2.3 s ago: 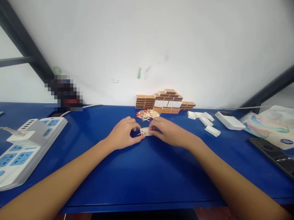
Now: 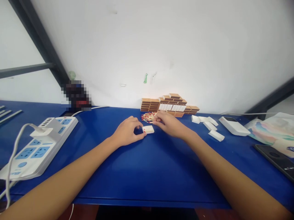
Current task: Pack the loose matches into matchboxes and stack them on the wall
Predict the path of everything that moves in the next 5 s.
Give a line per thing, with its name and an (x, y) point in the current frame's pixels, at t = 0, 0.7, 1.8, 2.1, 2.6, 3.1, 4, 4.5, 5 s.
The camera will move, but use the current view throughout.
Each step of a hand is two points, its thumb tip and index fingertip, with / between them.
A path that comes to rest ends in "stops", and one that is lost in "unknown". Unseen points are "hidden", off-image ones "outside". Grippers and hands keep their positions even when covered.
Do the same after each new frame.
white matchbox tray: (148, 130) (150, 132) (148, 131) (147, 129) (149, 132) (149, 132) (150, 135) (151, 135) (153, 133)
small bunch of red-tipped matches: hidden hidden hidden (158, 119) (148, 130) (149, 132) (149, 135) (150, 135) hidden
right hand: (153, 123)/(154, 125) (152, 121)/(153, 124) (152, 118)/(153, 119) (159, 118)/(159, 119) (152, 131)/(150, 131) (156, 131)/(157, 133) (151, 134)/(149, 136) (150, 134)/(151, 135) (165, 117)/(165, 120)

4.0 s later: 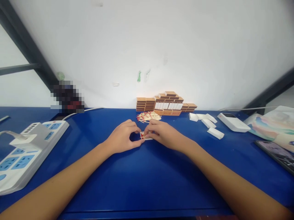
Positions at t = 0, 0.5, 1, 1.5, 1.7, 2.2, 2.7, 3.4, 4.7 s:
white matchbox tray: (146, 136) (146, 136) (149, 134) (146, 132) (144, 130) (144, 132) (143, 129) (144, 130) (147, 135)
small bunch of red-tipped matches: hidden hidden hidden (146, 121) (147, 122) (144, 130) hidden hidden hidden
small bunch of red-tipped matches: hidden hidden hidden hidden hidden hidden hidden (155, 119) (147, 133)
left hand: (144, 140)/(141, 136) (144, 140)/(140, 137) (145, 138)/(142, 134) (143, 135)/(140, 131) (142, 134)/(139, 131) (143, 137)/(140, 132) (142, 135)/(139, 131) (141, 135)/(139, 131) (143, 139)/(142, 134)
right hand: (147, 134)/(145, 137) (146, 134)/(146, 136) (161, 116)/(162, 119) (149, 121)/(151, 123) (152, 121)/(153, 124) (149, 127)/(148, 129) (160, 116)/(161, 118) (158, 119)/(159, 120) (151, 130)/(152, 132)

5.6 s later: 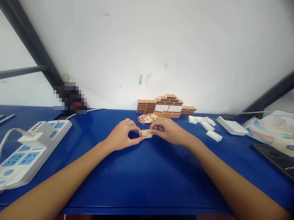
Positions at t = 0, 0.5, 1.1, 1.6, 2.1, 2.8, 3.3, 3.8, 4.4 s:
white matchbox tray: (146, 134) (143, 132) (143, 128) (145, 132) (146, 135) (148, 137) (147, 134) (143, 130) (143, 130)
right hand: (151, 130)/(152, 132) (153, 133)/(155, 135) (168, 117)/(170, 120) (167, 123)/(166, 125) (152, 131)/(153, 134) (161, 123)/(159, 122) (161, 121)/(162, 122) (160, 123)/(163, 124) (160, 124)/(162, 126)

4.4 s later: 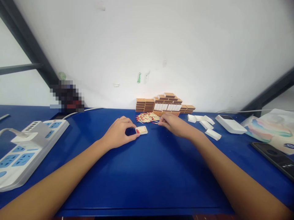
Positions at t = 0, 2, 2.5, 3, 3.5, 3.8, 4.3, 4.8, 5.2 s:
white matchbox tray: (142, 130) (141, 125) (140, 122) (139, 121) hidden hidden hidden hidden hidden
orange matchbox sleeve: (189, 107) hidden (150, 119) (148, 118) (142, 125) (137, 106) (142, 96) (141, 100) (141, 100)
white matchbox tray: (192, 118) (192, 118) (192, 118) (192, 118) (192, 118) (192, 118) (192, 118) (192, 118) (180, 118)
left hand: (140, 135)/(138, 131) (139, 130)/(137, 125) (137, 127)/(137, 122) (138, 128)/(137, 121) (142, 135)/(139, 121) (135, 111)/(133, 105) (146, 100)/(146, 98) (129, 118)/(129, 116) (136, 129)/(137, 126)

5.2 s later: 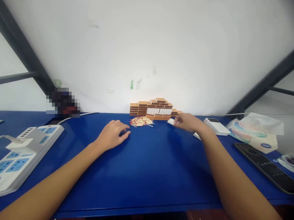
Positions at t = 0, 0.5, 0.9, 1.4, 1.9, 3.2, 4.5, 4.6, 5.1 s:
white matchbox tray: (172, 122) (140, 139) stops
small bunch of red-tipped matches: hidden hidden hidden (151, 125) (151, 128) (139, 137) hidden hidden hidden
small bunch of red-tipped matches: hidden hidden hidden hidden hidden hidden (151, 132) (151, 132) (140, 138)
left hand: (130, 133)/(131, 130) (138, 144)/(137, 139) (138, 145)/(137, 137) (138, 144)/(137, 139) stops
right hand: (175, 126)/(175, 126) (148, 131)/(150, 132) (153, 126)/(154, 124) (153, 125)/(155, 127) (153, 127)/(155, 129) (142, 138)/(142, 138) (151, 131)/(156, 133) (152, 132)/(155, 134) (144, 135)/(145, 136)

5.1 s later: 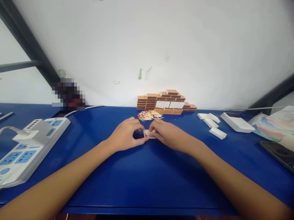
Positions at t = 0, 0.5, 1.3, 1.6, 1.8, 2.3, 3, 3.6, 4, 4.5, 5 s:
small bunch of red-tipped matches: hidden hidden (157, 121) (157, 123) (160, 124) (160, 126) (160, 126) (149, 133) (148, 137) hidden hidden
right hand: (154, 130)/(154, 131) (162, 119)/(163, 119) (159, 121)/(160, 119) (160, 122)/(161, 123) (162, 124)/(164, 125) (164, 126)/(166, 128) (164, 127)/(167, 130) (152, 132)/(152, 134) (148, 137)/(151, 140) (156, 130)/(156, 132) (165, 119)/(167, 121)

